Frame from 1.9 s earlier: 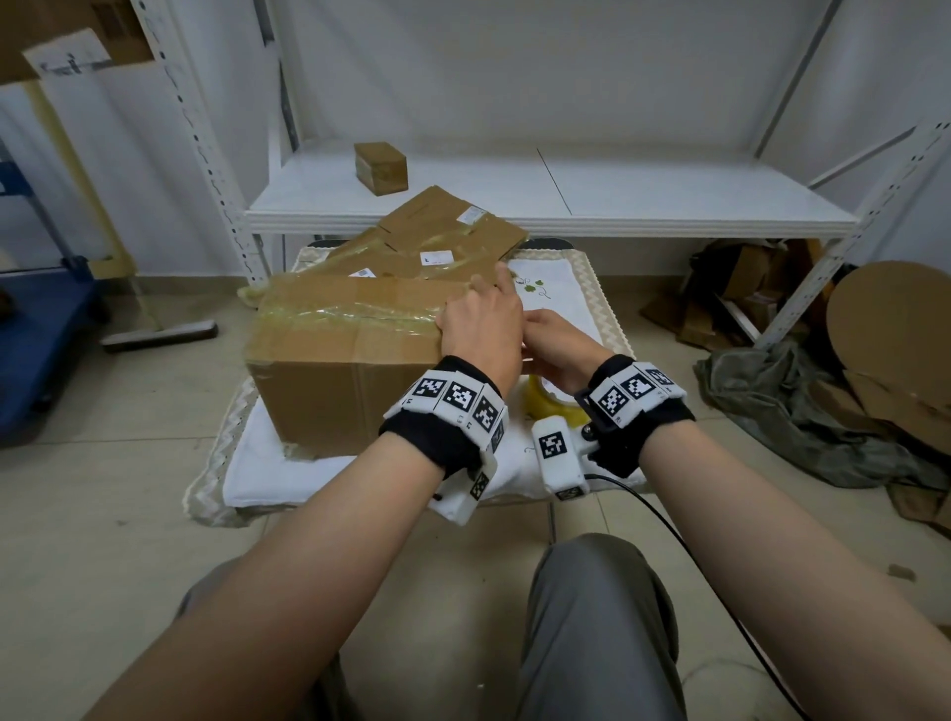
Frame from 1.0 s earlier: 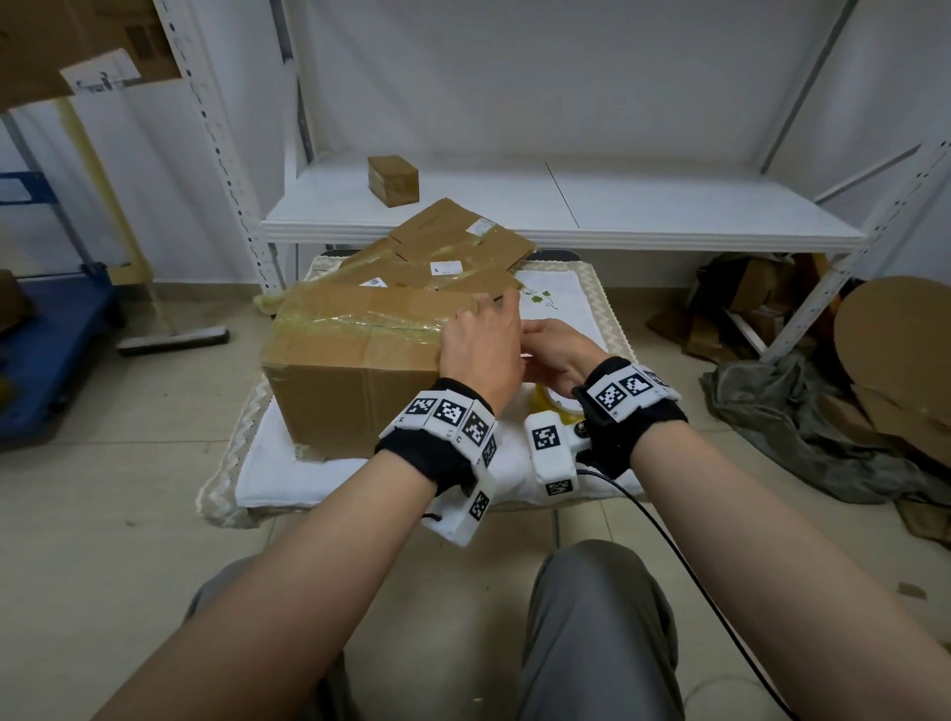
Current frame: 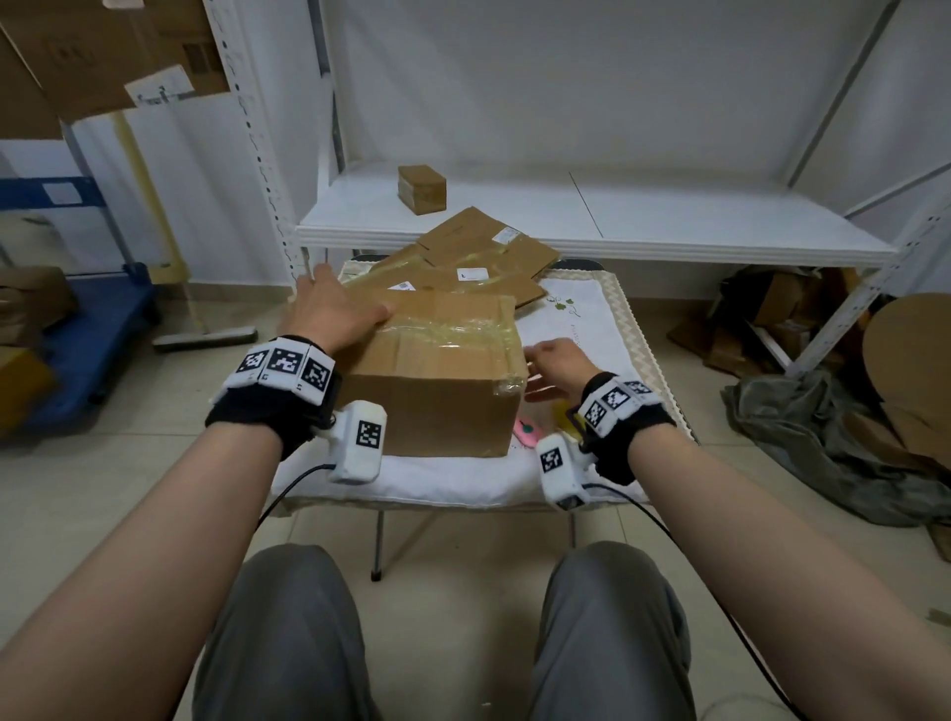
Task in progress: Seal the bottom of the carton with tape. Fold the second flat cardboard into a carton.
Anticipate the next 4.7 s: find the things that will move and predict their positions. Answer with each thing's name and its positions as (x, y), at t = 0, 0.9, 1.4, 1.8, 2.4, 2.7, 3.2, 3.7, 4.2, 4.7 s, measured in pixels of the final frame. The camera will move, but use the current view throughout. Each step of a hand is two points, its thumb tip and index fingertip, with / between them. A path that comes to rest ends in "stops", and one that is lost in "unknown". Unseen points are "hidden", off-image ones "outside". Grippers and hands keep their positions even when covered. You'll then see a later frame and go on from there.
plain brown carton: (431, 372) (498, 235) (562, 247) (621, 244) (602, 287) (605, 293) (597, 288) (587, 281) (605, 285) (605, 285)
Sanrio carton with shipping label: (413, 277) (413, 277) (413, 277) (413, 277) (413, 277) (413, 277) (413, 277) (413, 277) (413, 277) (381, 285)
left hand: (389, 305)/(322, 267) (461, 162)/(401, 118) (540, 263)/(507, 246) (613, 290)/(579, 264) (592, 271)/(568, 260) (575, 270)/(570, 277) (570, 270)/(565, 258) (495, 297)/(501, 302) (404, 326)/(404, 331) (408, 329)/(407, 333)
right hand: (522, 357)/(515, 375) (603, 250)/(563, 271) (635, 269)/(639, 265) (639, 250)/(645, 258) (635, 263)/(627, 245) (631, 269)/(673, 249) (622, 282)/(639, 257) (609, 252)/(613, 248) (463, 325)/(464, 328) (458, 323)/(464, 325)

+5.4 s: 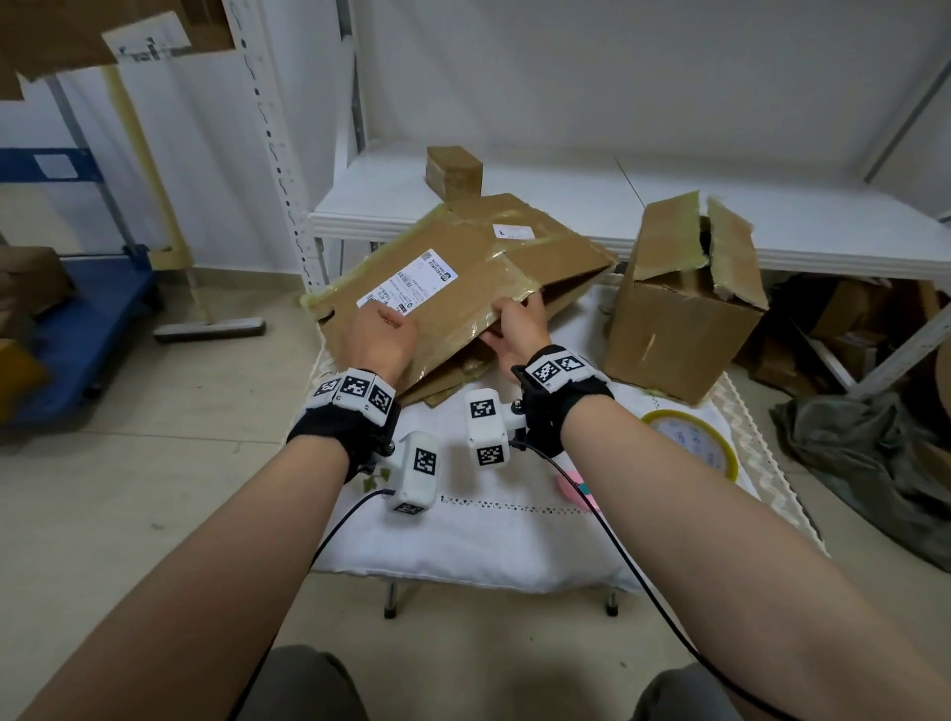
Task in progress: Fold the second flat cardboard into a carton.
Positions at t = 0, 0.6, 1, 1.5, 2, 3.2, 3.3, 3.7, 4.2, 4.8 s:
Sanrio carton with shipping label: (446, 287) (397, 248) (452, 304) (497, 340) (484, 346) (483, 350) (483, 353) (480, 352) (483, 353) (485, 373)
left hand: (401, 322)/(406, 324) (341, 283)/(277, 274) (359, 304)/(252, 272) (364, 299)/(330, 272) (364, 307)/(343, 297) (346, 314)/(362, 306) (348, 316)/(363, 306) (341, 319)/(355, 315) (323, 311)/(331, 274) (349, 317)/(366, 330)
right hand: (492, 307)/(514, 287) (500, 257)/(513, 234) (568, 381)/(588, 381) (571, 408)/(578, 401) (584, 407)/(600, 392) (593, 321)/(646, 246) (588, 322)/(659, 238) (594, 301)/(668, 210) (588, 302)/(640, 290) (595, 311)/(627, 307)

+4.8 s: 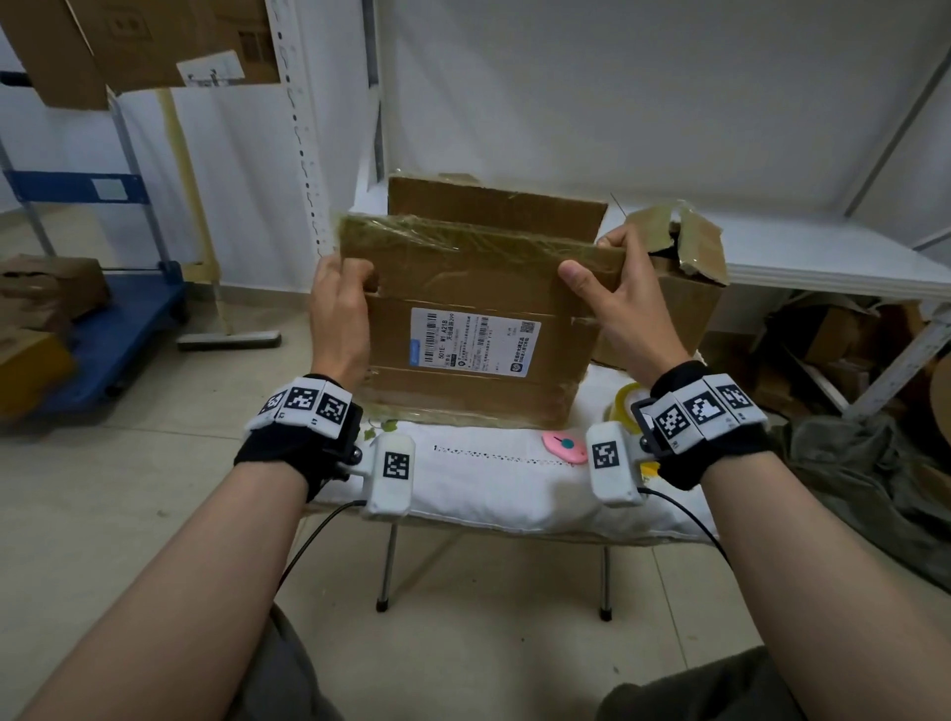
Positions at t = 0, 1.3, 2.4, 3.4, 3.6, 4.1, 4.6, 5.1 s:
Sanrio carton with shipping label: (473, 305) (473, 315) (470, 333) (474, 263) (472, 259) (471, 257) (494, 308) (482, 322)
left hand: (362, 257)/(375, 274) (399, 272)/(367, 163) (380, 268)/(380, 279) (357, 215)/(360, 220) (362, 239)/(357, 217) (298, 235)/(352, 262) (380, 296)/(390, 290) (384, 262)/(393, 270)
right hand: (564, 255)/(594, 256) (563, 291)/(555, 261) (577, 280)/(589, 271) (580, 291)/(597, 250) (590, 256)/(582, 248) (613, 246)/(572, 258) (571, 297)/(582, 295) (556, 308)/(584, 324)

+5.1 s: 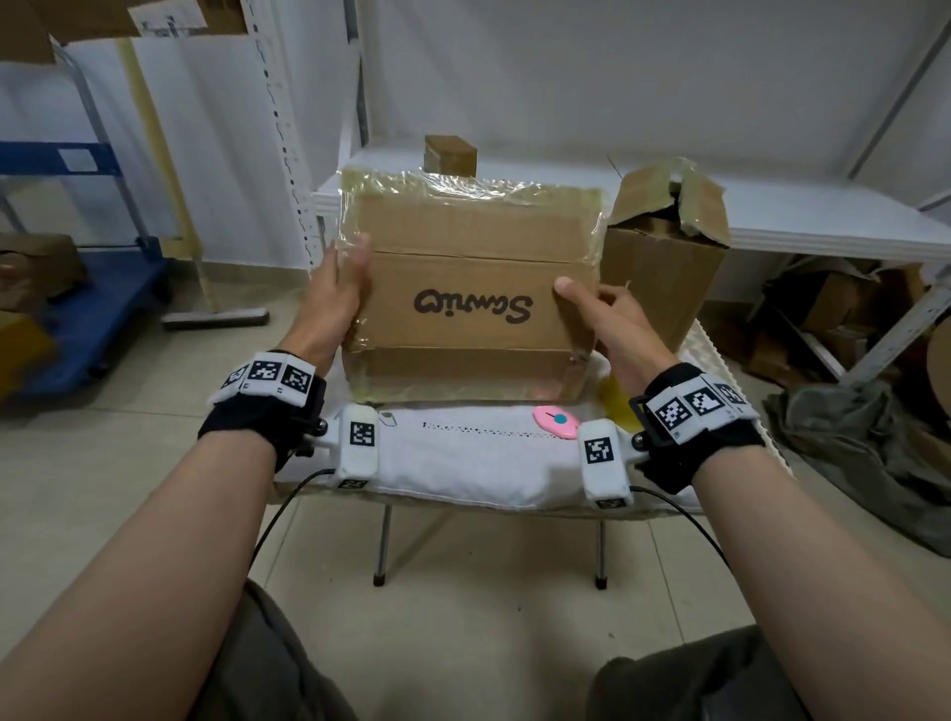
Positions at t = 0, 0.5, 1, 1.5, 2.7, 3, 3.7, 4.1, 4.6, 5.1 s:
Sanrio carton with shipping label: (470, 290) (465, 295) (456, 288) (458, 305) (454, 340) (454, 341) (454, 354) stops
small pink cutter: (556, 421) (556, 421) (556, 421) (559, 435) (586, 387) (585, 385) (595, 431) stops
left hand: (361, 225)/(373, 235) (372, 225)/(378, 236) (360, 236)/(361, 261) (368, 243)/(357, 277) (373, 300)/(367, 288) (379, 303)/(351, 255) (386, 278)/(365, 277) (372, 297)/(359, 294) (348, 306)/(345, 298) (372, 308)/(344, 303)
right hand: (549, 273)/(578, 291) (551, 262)/(561, 294) (571, 354)/(565, 321) (538, 436)/(565, 405) (553, 306)/(553, 291) (544, 316)/(537, 297) (547, 320)/(554, 259) (548, 317)/(542, 304) (550, 313)/(534, 298) (550, 302)/(534, 304)

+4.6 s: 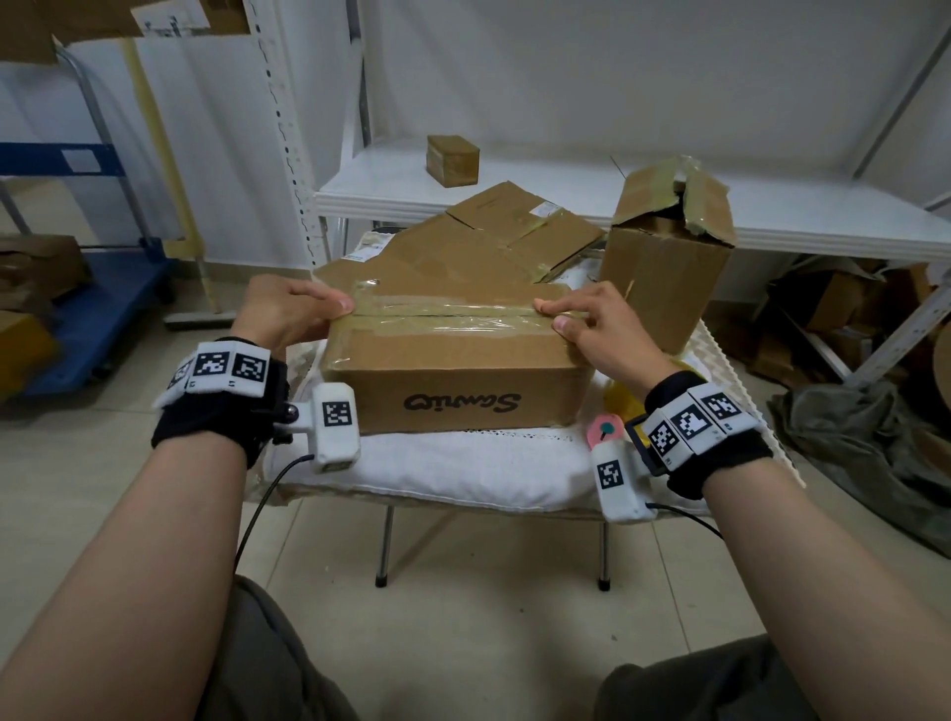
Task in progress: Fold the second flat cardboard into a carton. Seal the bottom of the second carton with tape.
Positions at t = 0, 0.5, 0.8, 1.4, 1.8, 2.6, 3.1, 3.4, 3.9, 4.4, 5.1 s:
Sanrio carton with shipping label: (456, 354) (456, 355) (459, 354) (453, 314) (444, 297) (448, 298) (462, 274) (460, 340) (464, 349) stops
yellow tape roll: (639, 389) (639, 389) (639, 389) (639, 389) (639, 389) (639, 389) (639, 389) (639, 389) (639, 389) (685, 414) (698, 280)
left hand: (351, 307)/(348, 299) (374, 309)/(346, 304) (377, 299)/(356, 348) (354, 258)/(368, 282) (297, 220)/(327, 281) (366, 248)/(353, 275) (373, 235)/(366, 254) (387, 292)/(365, 320) (399, 298)/(404, 276) (395, 303)/(430, 273) (497, 300)/(486, 257)
right hand: (554, 314)/(538, 298) (554, 303)/(538, 304) (547, 310)/(571, 308) (567, 286)/(550, 303) (551, 299)/(545, 308) (559, 258)/(550, 307) (569, 246)/(558, 286) (562, 298)/(555, 331) (581, 302)/(576, 324) (630, 392)/(646, 397) (650, 287)/(635, 272)

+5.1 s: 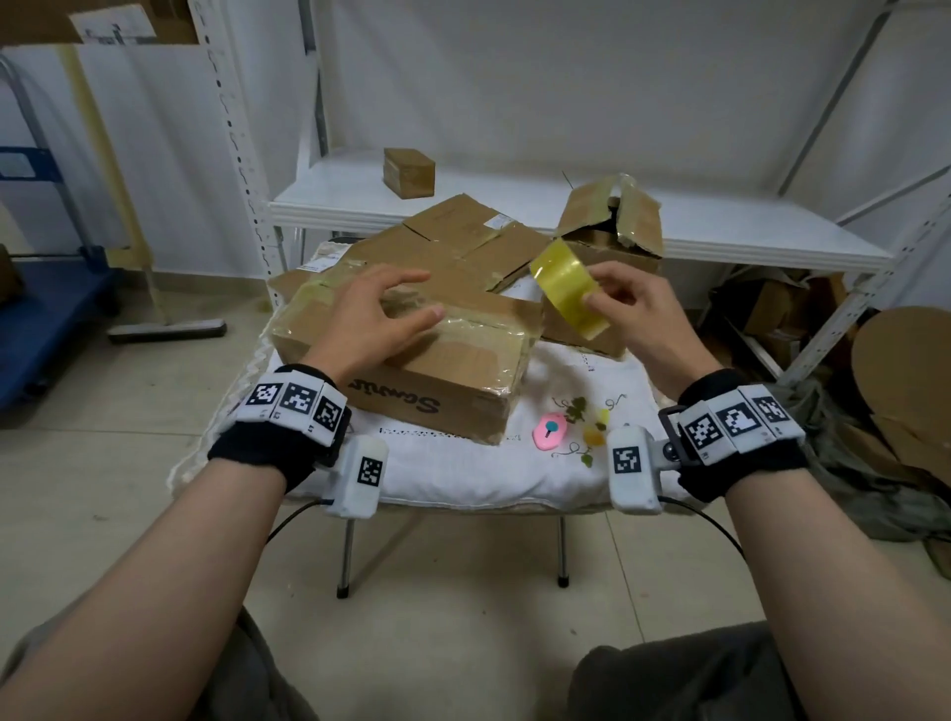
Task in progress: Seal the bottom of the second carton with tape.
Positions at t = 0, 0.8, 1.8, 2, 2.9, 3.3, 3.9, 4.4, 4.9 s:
yellow tape roll: (569, 288) (482, 288) (479, 302) (482, 305) (483, 311) (484, 306) (441, 230) (387, 266) (405, 271)
left hand: (444, 307)/(434, 267) (476, 308)/(454, 252) (443, 303)/(429, 280) (443, 306)/(436, 285) (443, 310)/(437, 296) (432, 295)/(434, 293) (382, 226)/(384, 229) (353, 254)/(351, 261) (317, 242)/(317, 248)
right hand: (583, 295)/(569, 281) (505, 314)/(490, 278) (492, 311)/(487, 293) (489, 307)/(487, 301) (480, 370)/(500, 330) (510, 356)/(516, 308) (475, 246)/(496, 212) (418, 280)/(434, 250) (437, 274)/(447, 241)

